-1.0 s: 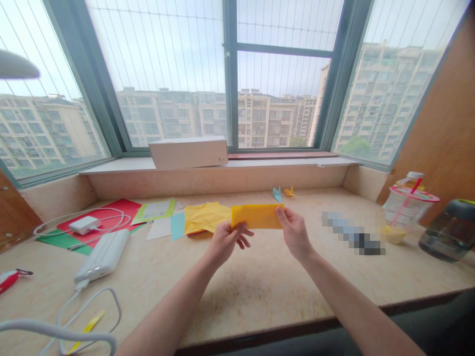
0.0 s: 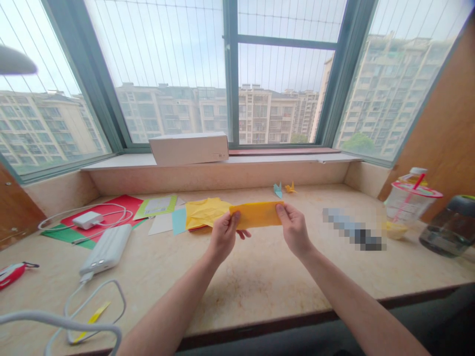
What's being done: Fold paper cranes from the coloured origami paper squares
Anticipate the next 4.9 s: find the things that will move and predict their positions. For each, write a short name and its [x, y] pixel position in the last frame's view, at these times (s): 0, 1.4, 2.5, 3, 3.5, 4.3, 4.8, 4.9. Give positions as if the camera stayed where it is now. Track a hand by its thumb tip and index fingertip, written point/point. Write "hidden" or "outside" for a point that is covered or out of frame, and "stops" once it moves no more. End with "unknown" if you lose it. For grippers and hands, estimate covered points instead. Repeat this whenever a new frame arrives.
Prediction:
folded yellow origami paper: [257, 215] [254, 206] [256, 210] [261, 209] [267, 213] [249, 210] [246, 211] [245, 210]
left hand: [240, 212]/[244, 221] [238, 209]/[242, 220] [242, 212]/[243, 223] [255, 222]/[256, 239] [260, 226]/[261, 236] [245, 214]/[251, 228] stops
right hand: [278, 206]/[270, 209] [287, 202]/[272, 206] [282, 205]/[267, 208] [288, 204]/[273, 207] unknown

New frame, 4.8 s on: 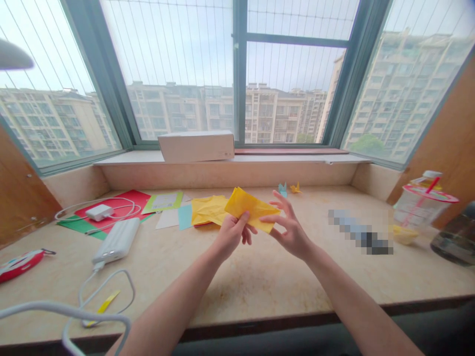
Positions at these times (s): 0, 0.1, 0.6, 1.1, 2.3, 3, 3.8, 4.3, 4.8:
folded yellow origami paper: [252, 209] [250, 208] [252, 208] [252, 208] [257, 208] [257, 215] [260, 208] [267, 218] [265, 214]
left hand: [251, 212]/[254, 229] [253, 213]/[257, 229] [261, 222]/[267, 225] [261, 220]/[265, 222] [259, 219]/[260, 225] [249, 211]/[245, 203] [264, 221]/[263, 221] [267, 228]/[265, 235] [265, 223]/[267, 235]
right hand: [268, 227]/[262, 223] [268, 226]/[263, 225] [271, 215]/[267, 213] [277, 208]/[279, 198] [271, 213]/[269, 214] [261, 233]/[253, 225] [274, 212]/[272, 209] [268, 215]/[269, 212] [272, 212]/[268, 211]

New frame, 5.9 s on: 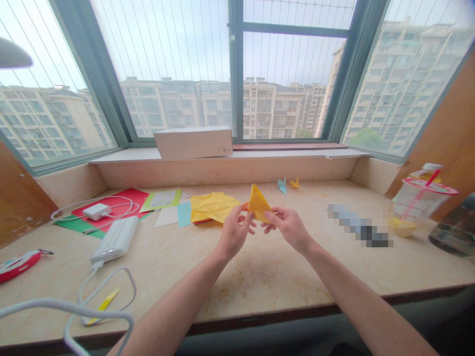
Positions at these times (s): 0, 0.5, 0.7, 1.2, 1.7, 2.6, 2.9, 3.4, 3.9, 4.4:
folded yellow origami paper: [258, 204] [259, 209] [260, 211] [261, 213] [261, 218] [266, 220] [266, 219] [265, 220] stops
left hand: [255, 212]/[252, 206] [254, 211]/[250, 211] [254, 213]/[252, 214] [256, 213]/[254, 215] [265, 224]/[257, 217] [264, 224]/[263, 207] [255, 213]/[263, 207] [262, 217]/[258, 205] [260, 215]/[258, 207] [259, 215]/[257, 221]
right hand: [265, 213]/[260, 214] [269, 209]/[260, 217] [267, 212]/[260, 208] [267, 217]/[258, 209] [262, 221]/[258, 214] [270, 214]/[269, 213] [271, 215]/[269, 213] [270, 215]/[273, 196] [267, 211]/[266, 203] [271, 209]/[264, 211]

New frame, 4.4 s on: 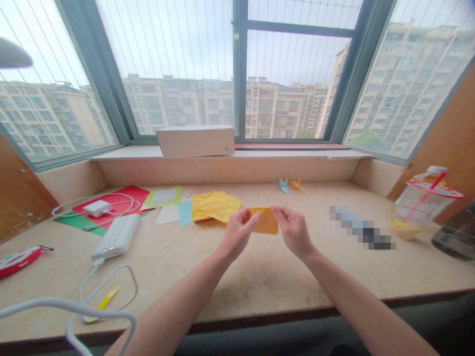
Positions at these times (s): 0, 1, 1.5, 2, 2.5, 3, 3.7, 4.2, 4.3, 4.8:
folded yellow origami paper: [264, 221] [260, 216] [260, 207] [262, 214] [252, 206] [254, 208] [258, 208] [260, 210] [260, 211] [258, 207]
left hand: [261, 214]/[260, 221] [255, 209]/[255, 217] [255, 209]/[253, 211] [257, 209]/[259, 216] [247, 204]/[248, 210] [249, 205]/[249, 211] [253, 206]/[253, 213] [254, 208]/[253, 214] [255, 208]/[254, 216] [253, 206]/[254, 212]
right hand: [274, 209]/[266, 211] [265, 217]/[261, 206] [271, 211]/[271, 200] [273, 209]/[272, 207] [264, 218]/[265, 217] [262, 223]/[261, 219] [264, 217]/[262, 223] [257, 227]/[254, 217] [258, 226]/[254, 218] [266, 215]/[259, 216]

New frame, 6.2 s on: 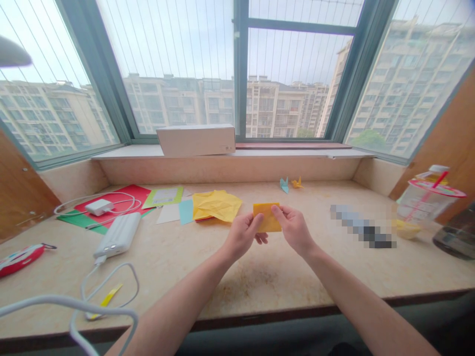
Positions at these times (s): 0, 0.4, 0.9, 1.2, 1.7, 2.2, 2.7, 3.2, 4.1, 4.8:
folded yellow origami paper: [266, 218] [267, 218] [251, 213] [255, 208] [254, 217] [253, 223] [258, 205] [258, 209] [264, 211] [269, 208]
left hand: [264, 214]/[265, 225] [261, 212]/[262, 228] [245, 201]/[242, 203] [256, 208]/[257, 216] [250, 204]/[250, 217] [251, 206]/[251, 218] [260, 211]/[261, 216] [256, 211]/[254, 219] [260, 215]/[258, 223] [265, 217]/[268, 227]
right hand: [273, 207]/[267, 216] [276, 205]/[272, 218] [266, 213]/[260, 227] [266, 212]/[259, 218] [260, 222]/[259, 232] [260, 225]/[258, 236] [268, 212]/[262, 216] [270, 222]/[262, 214] [272, 216]/[267, 219] [277, 207]/[275, 207]

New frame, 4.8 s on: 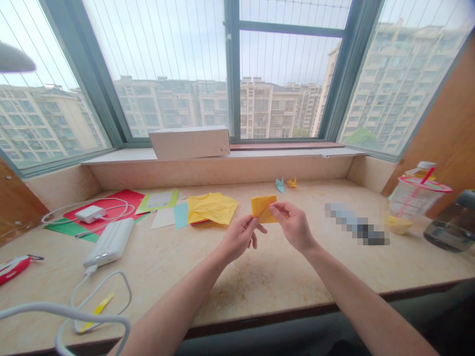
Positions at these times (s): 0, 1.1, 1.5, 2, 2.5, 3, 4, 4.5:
left hand: [261, 218]/[264, 228] [262, 219]/[267, 229] [257, 214]/[260, 224] [258, 218]/[257, 230] [258, 217]/[255, 229] [256, 215]/[253, 228] [261, 218]/[259, 230] [261, 217]/[261, 230]
right hand: [272, 208]/[270, 208] [269, 208]/[264, 207] [271, 207]/[265, 209] [267, 215]/[268, 205] [269, 214]/[264, 203] [270, 216]/[262, 203] [274, 216]/[269, 221] [276, 216]/[272, 220]

